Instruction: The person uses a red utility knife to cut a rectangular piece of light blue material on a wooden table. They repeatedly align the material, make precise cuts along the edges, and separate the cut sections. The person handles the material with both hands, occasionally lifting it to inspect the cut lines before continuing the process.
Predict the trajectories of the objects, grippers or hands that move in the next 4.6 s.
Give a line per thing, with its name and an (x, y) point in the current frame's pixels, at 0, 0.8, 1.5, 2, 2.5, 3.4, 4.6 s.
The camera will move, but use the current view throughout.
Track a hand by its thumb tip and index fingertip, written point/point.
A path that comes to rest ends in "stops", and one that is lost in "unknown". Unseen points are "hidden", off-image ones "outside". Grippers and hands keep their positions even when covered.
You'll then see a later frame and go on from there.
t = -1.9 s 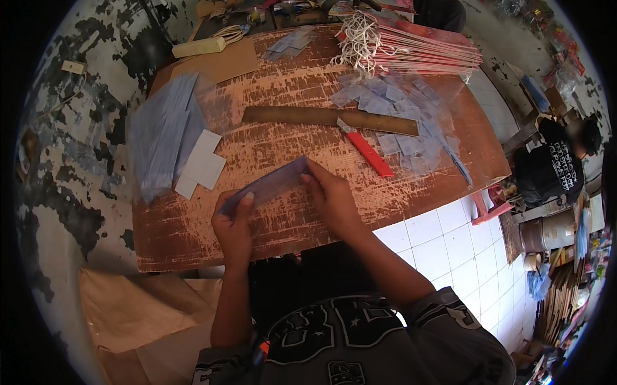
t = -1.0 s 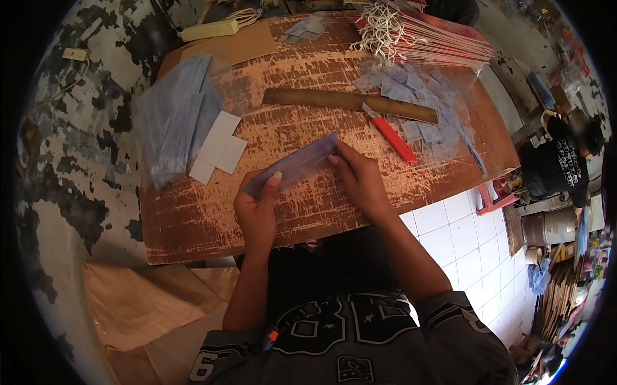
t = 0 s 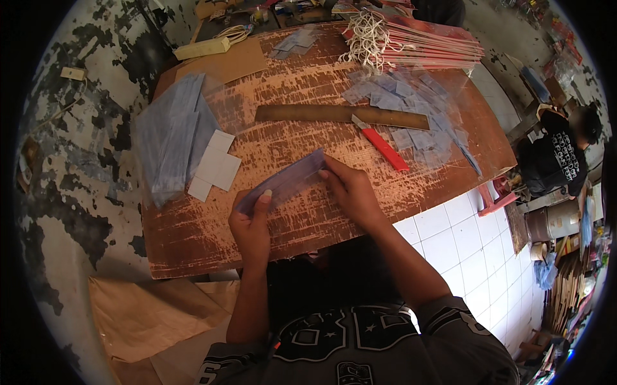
stack of translucent light blue plastic sheets: (282, 182) (284, 181) (282, 180) (281, 185) (276, 199) (299, 166) (281, 224)
left hand: (267, 193)/(267, 194) (268, 191)/(267, 189) (267, 190)/(267, 186) (264, 195)/(263, 191) (247, 215)/(243, 200) (260, 204)/(270, 211) (278, 188)/(270, 204)
right hand: (324, 175)/(322, 156) (324, 174)/(322, 156) (324, 170)/(321, 153) (325, 176)/(322, 159) (325, 196)/(317, 194) (352, 160)/(341, 170) (315, 209)/(321, 215)

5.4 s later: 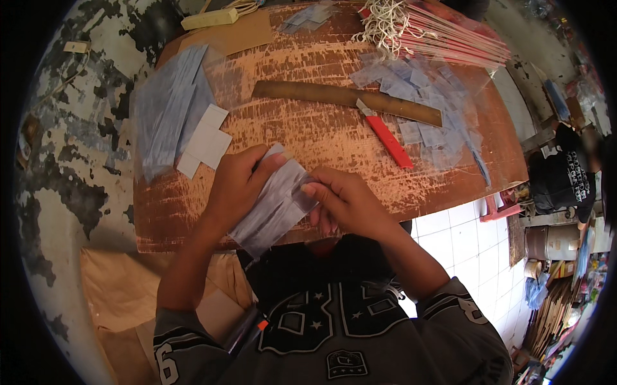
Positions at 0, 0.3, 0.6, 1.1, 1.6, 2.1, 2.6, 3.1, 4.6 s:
stack of translucent light blue plastic sheets: (271, 202) (274, 190) (278, 189) (278, 189) (281, 185) (287, 183) (285, 171) stops
red utility knife: (386, 136) (386, 136) (386, 136) (386, 136) (386, 136) (386, 136) (382, 129) (378, 138) (353, 144)
left hand: (281, 155)/(265, 172) (294, 143)/(277, 160) (298, 142)/(283, 155) (300, 143)/(289, 156) (304, 143)/(287, 153) (310, 140)/(294, 151) (300, 132)/(289, 131) (304, 134)/(292, 132) (302, 133)/(289, 136)
right hand: (308, 188)/(305, 196) (315, 176)/(312, 187) (320, 174)/(316, 185) (322, 174)/(319, 185) (325, 171)/(320, 182) (333, 169)/(330, 181) (379, 139)/(390, 118) (384, 157)/(382, 137) (341, 165)/(340, 160)

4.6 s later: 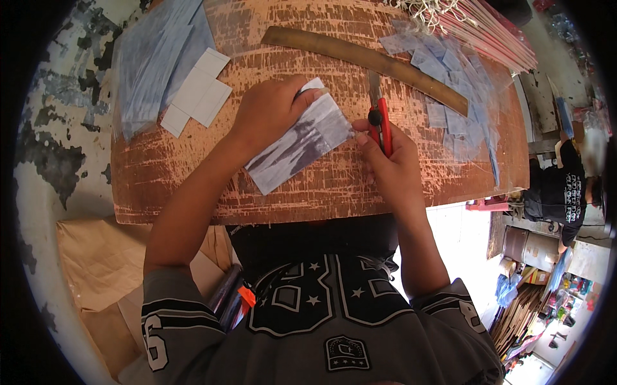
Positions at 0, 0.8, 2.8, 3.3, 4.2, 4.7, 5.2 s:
stack of translucent light blue plastic sheets: (296, 137) (297, 136) (309, 145) (311, 121) (299, 139) (295, 134) (298, 131)
left hand: (319, 93)/(301, 94) (321, 93)/(301, 94) (322, 84)/(313, 102) (289, 76)/(290, 83) (283, 150)/(266, 130) (285, 150)/(276, 125) (292, 143)/(283, 117)
right hand: (361, 138)/(358, 131) (361, 128)/(362, 124) (371, 140)/(358, 148) (344, 136)/(342, 135) (346, 149)/(348, 133) (341, 150)/(343, 122) (353, 147)/(351, 128)

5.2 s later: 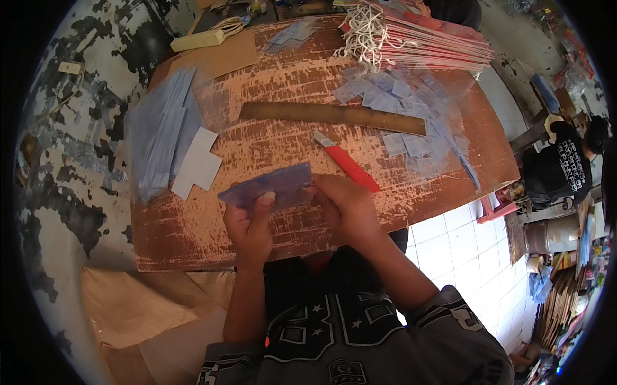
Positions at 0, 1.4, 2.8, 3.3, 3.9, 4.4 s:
stack of translucent light blue plastic sheets: (269, 189) (302, 189) (326, 161) (328, 165) (288, 197) (269, 201)
left hand: (266, 198)/(258, 180) (266, 208)/(264, 224) (321, 335)/(352, 305) (329, 345)/(340, 320) (257, 165)/(264, 184) (263, 156)/(257, 180)
right hand: (314, 193)/(309, 178) (329, 195)/(324, 201) (355, 172)/(349, 183) (357, 179)/(351, 189) (314, 207)/(313, 215) (294, 210)/(291, 217)

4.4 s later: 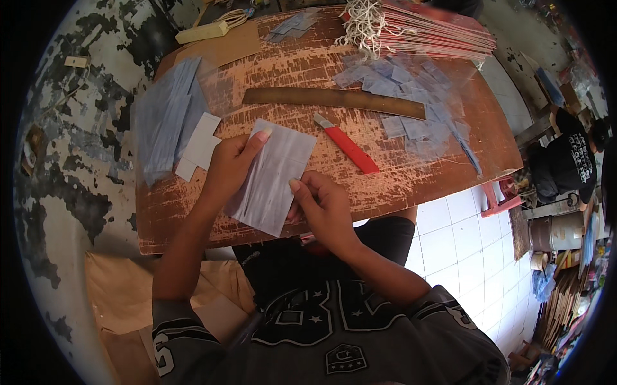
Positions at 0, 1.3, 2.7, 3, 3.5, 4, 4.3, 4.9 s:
stack of translucent light blue plastic sheets: (270, 177) (281, 178) stops
red utility knife: (347, 144) (343, 152) (315, 179) (321, 183) (330, 190) (336, 195) (322, 182) (316, 180)
left hand: (265, 133)/(259, 158) (286, 144)/(272, 151) (289, 142)/(275, 152) stops
right hand: (293, 185)/(291, 193) (347, 166)/(337, 135) (341, 189)/(304, 165) (348, 197)/(310, 169) (359, 204)/(321, 176) (360, 207)/(327, 181) (342, 195)/(311, 168) (337, 191)/(305, 166)

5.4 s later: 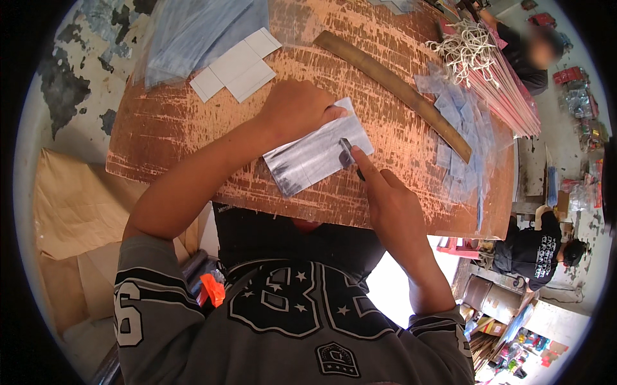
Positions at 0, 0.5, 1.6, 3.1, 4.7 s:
right hand: (373, 188)/(358, 152) (382, 200)/(362, 156) (370, 189)/(360, 152) (380, 201)/(362, 163) (373, 188)/(359, 149)

